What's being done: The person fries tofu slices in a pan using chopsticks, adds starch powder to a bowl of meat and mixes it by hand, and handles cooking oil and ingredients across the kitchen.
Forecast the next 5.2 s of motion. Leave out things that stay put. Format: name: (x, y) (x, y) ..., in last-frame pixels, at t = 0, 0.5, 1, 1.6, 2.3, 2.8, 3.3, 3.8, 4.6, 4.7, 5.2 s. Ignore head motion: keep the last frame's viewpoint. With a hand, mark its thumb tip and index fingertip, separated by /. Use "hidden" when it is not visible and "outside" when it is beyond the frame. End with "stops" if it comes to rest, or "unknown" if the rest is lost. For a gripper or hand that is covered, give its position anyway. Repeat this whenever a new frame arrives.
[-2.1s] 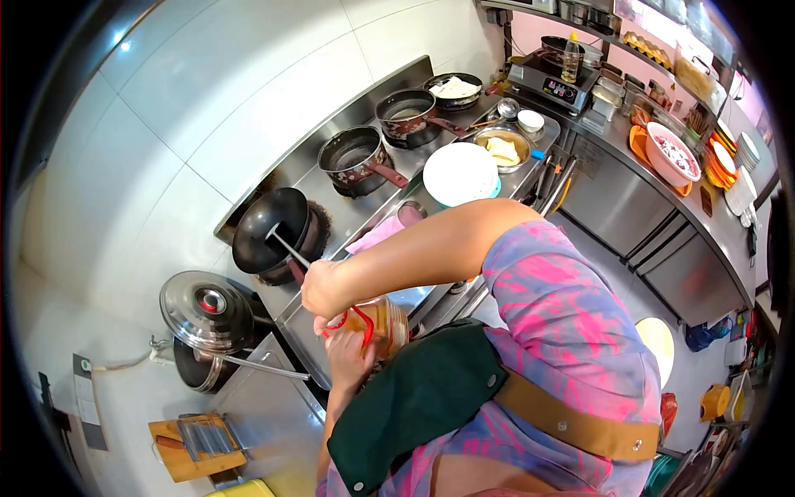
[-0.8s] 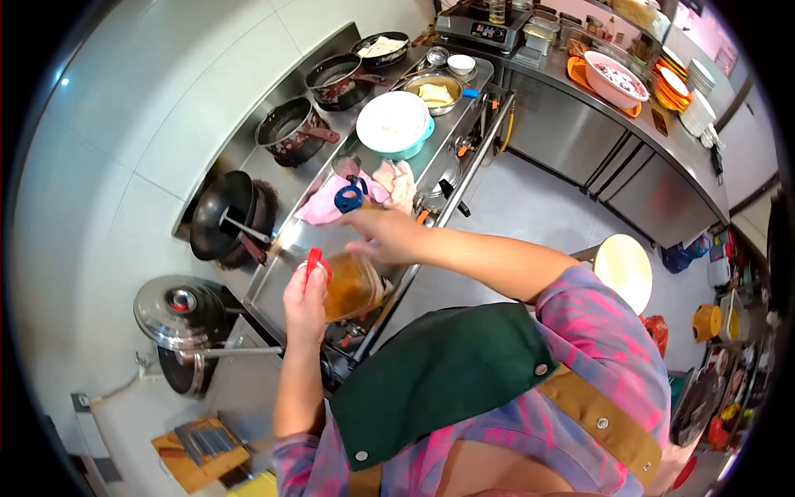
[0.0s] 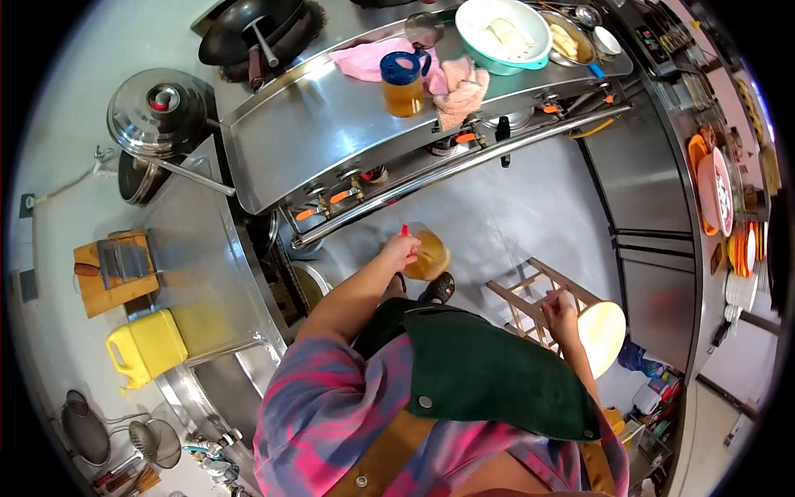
small oil jug with blue lid: (402, 84) (402, 84) (402, 84) (404, 85) (492, 162) (668, 267) (703, 268) (723, 254) hidden hidden hidden
small metal strainer cup with handle: (424, 30) (424, 30) (424, 30) (422, 38) (568, 173) (692, 310) (719, 296) (736, 273) hidden hidden hidden
left hand: (418, 242)/(415, 239) (352, 199)/(342, 190) (390, 252)/(393, 245) (343, 218)/(348, 208) (396, 225)/(404, 213) (585, 187)/(592, 186) (630, 136)/(633, 136) (651, 138)/(653, 137) (639, 114)/(642, 109) (628, 100)/(633, 95) (554, 41)/(556, 35)
right hand: (544, 304)/(549, 294) (501, 310)/(505, 302) (478, 268)/(484, 254) (423, 58)/(424, 65) (533, 166)/(521, 171) (672, 293)/(672, 285) (705, 294)/(698, 286) (725, 269)/(720, 265) (691, 237)/(688, 238) (677, 193)/(675, 193) outside

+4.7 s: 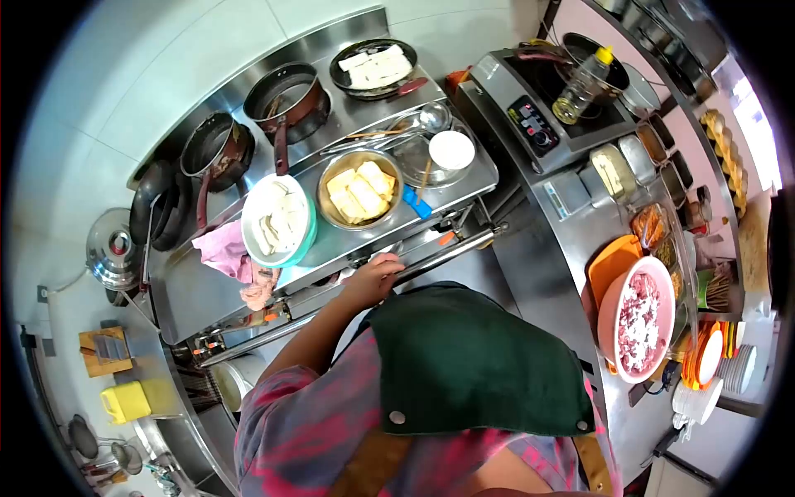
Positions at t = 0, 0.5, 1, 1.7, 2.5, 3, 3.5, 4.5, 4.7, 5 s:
pair of wooden chopsticks: (273, 106) (273, 106) (276, 114) (310, 87) (356, 57) (351, 62) (356, 60) (366, 56) (374, 53) (385, 49)
left hand: (394, 278)/(402, 270) (262, 259)/(262, 252) (304, 348)/(300, 339) (314, 326)/(310, 325) (319, 340)/(315, 340) (326, 347)/(322, 348) (322, 339)/(317, 339) stops
right hand: (551, 339)/(552, 336) (325, 137)/(324, 131) (275, 114)/(272, 115) (318, 58)/(320, 59) (352, 40)/(355, 42) (346, 50)/(347, 52) (345, 57)/(347, 56) (363, 41)/(366, 42) (358, 51)/(362, 52) (377, 33)/(379, 34)

